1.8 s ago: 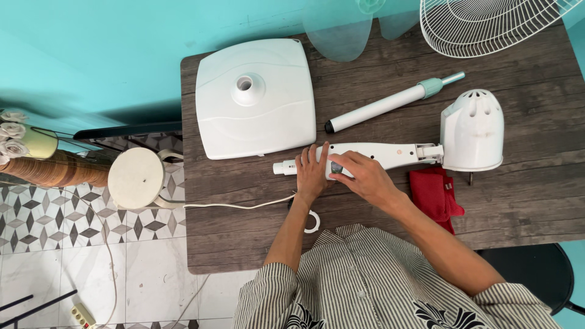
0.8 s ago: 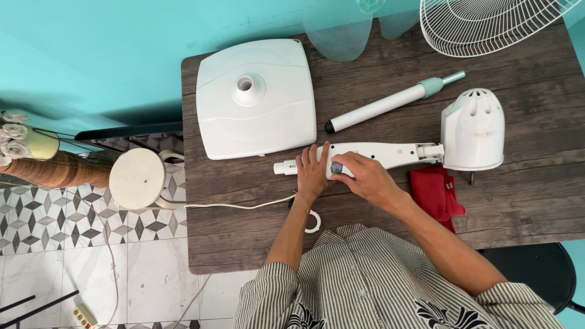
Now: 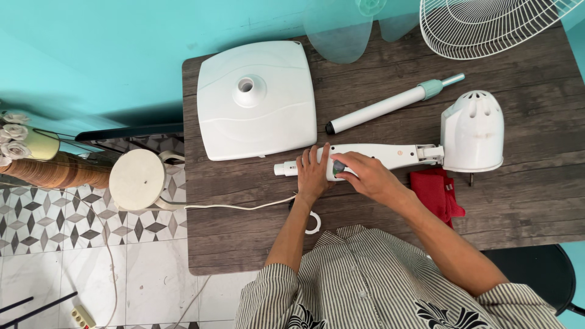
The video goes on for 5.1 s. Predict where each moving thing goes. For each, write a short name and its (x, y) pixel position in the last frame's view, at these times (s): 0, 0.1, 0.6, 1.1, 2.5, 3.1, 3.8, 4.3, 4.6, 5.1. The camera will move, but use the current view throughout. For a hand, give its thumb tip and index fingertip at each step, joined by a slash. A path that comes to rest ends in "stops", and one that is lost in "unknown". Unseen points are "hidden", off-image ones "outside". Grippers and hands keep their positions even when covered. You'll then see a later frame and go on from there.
right hand: (340, 178)/(332, 155) (338, 177)/(336, 158) (343, 178)/(327, 153) (336, 181)/(336, 166) (336, 181)/(320, 157) (330, 178)/(326, 158) (333, 182)/(327, 162) (341, 181)/(325, 160) (340, 180)/(327, 159) (335, 178)/(334, 159)

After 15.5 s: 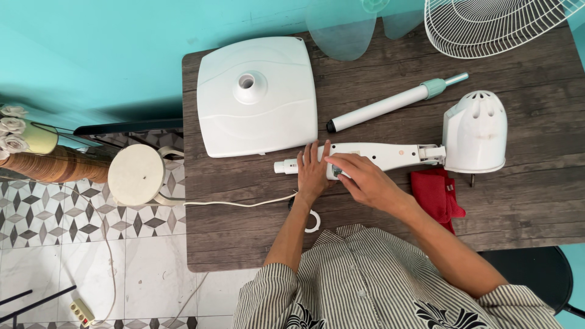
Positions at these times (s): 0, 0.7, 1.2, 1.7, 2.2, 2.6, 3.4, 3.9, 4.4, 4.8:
left hand: (335, 182)/(328, 142) (347, 181)/(327, 141) stops

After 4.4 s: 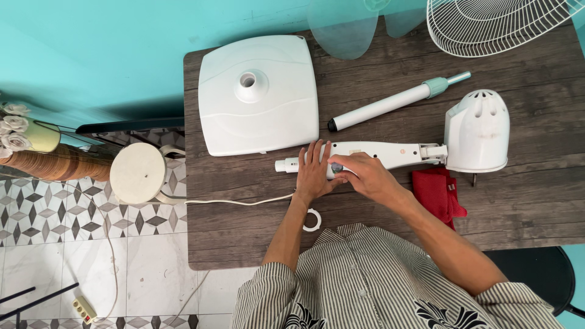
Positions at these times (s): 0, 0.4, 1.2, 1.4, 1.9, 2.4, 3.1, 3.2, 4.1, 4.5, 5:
green-handled screwdriver: (336, 168) (336, 168) (335, 161) (339, 162) (342, 192) (382, 190) (385, 187) (384, 187) (369, 194) stops
left hand: (347, 183)/(328, 143) (344, 181)/(328, 142) (347, 182)/(328, 142) (347, 181)/(328, 142) (342, 179)/(328, 141) (350, 181)/(329, 141) (348, 181)/(328, 143) (349, 181)/(328, 143) (347, 183)/(328, 143) (347, 183)/(328, 143) (325, 172)/(319, 160)
right hand: (338, 177)/(330, 159) (337, 176)/(332, 157) (336, 171)/(329, 146) (339, 173)/(333, 145) (354, 194)/(339, 183) (369, 215)/(346, 203) (370, 214)/(350, 202) (370, 212)/(351, 203) (359, 181)/(369, 139) (362, 180)/(367, 143) (362, 177)/(367, 142)

